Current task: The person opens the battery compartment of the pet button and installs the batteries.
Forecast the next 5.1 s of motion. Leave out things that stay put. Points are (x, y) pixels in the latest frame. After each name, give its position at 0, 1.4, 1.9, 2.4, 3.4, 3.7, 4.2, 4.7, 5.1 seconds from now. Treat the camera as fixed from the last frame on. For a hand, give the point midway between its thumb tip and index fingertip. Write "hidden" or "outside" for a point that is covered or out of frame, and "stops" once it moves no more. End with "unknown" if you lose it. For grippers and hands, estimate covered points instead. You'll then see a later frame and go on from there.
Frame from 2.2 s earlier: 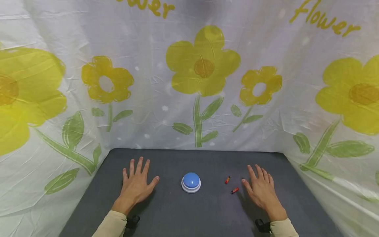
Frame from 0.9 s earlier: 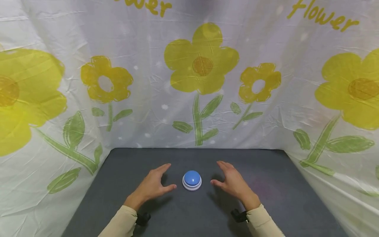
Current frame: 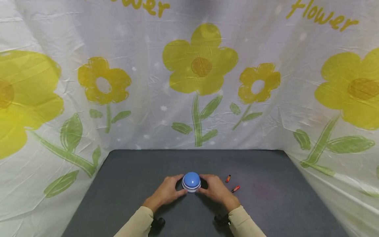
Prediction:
blue and white pet button: (191, 182) (192, 176) (191, 170) (189, 171) (189, 184) (189, 186) (189, 189) stops
left hand: (182, 183) (183, 177) (180, 170) (177, 167) (179, 182) (180, 185) (179, 188) stops
right hand: (195, 182) (197, 176) (195, 171) (192, 172) (195, 182) (195, 185) (195, 189) (194, 187) (192, 180)

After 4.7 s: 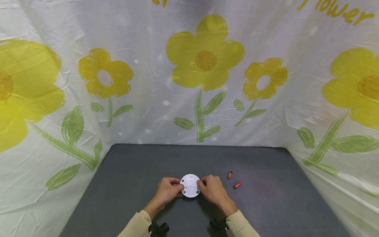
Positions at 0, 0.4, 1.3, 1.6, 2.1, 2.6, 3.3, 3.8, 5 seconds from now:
white battery cover: (190, 180) (191, 180) (189, 181) (188, 181) (189, 180) (191, 178) (239, 174) (253, 185) hidden
right hand: (196, 183) (194, 177) (186, 179) (185, 179) (184, 179) (189, 175) (236, 171) (250, 181) (232, 170)

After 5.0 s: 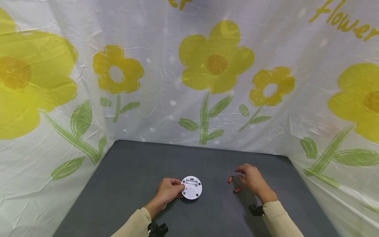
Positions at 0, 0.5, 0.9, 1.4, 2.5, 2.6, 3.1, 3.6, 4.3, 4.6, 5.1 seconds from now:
red and black battery: (230, 179) (230, 179) (228, 181) (228, 181) (213, 171) (211, 171) (204, 172) (198, 175) (192, 180) stops
right hand: (234, 174) (226, 179) (225, 182) (224, 182) (209, 172) (208, 172) (200, 173) (194, 177) (189, 181) stops

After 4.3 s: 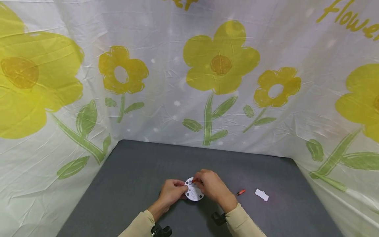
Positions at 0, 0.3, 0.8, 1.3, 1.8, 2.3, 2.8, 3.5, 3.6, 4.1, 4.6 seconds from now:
right hand: (192, 181) (192, 182) (191, 182) (192, 182) (195, 181) (200, 179) (197, 181) (197, 182) (197, 182) (196, 183) (199, 178)

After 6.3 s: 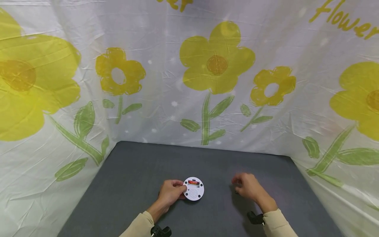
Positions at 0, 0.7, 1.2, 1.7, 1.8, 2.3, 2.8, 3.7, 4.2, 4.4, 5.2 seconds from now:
red and black battery: hidden (238, 191) (238, 191) (237, 190) (237, 190) (231, 185) (221, 179) (204, 177) (198, 179) (195, 180) (191, 184)
right hand: (231, 185) (235, 192) (234, 192) (233, 191) (233, 191) (227, 186) (217, 180) (200, 178) (194, 180) (192, 181) (187, 184)

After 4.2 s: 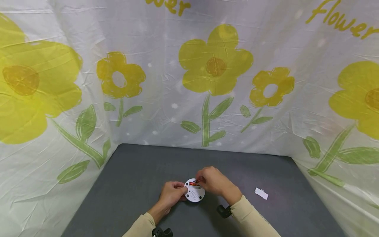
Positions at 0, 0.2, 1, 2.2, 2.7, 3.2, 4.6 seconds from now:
red and black battery: (198, 180) (196, 181) (191, 185) (194, 186) (194, 186) (193, 186) hidden
right hand: (195, 181) (193, 182) (188, 185) (192, 183) (194, 181) (192, 180) (192, 186)

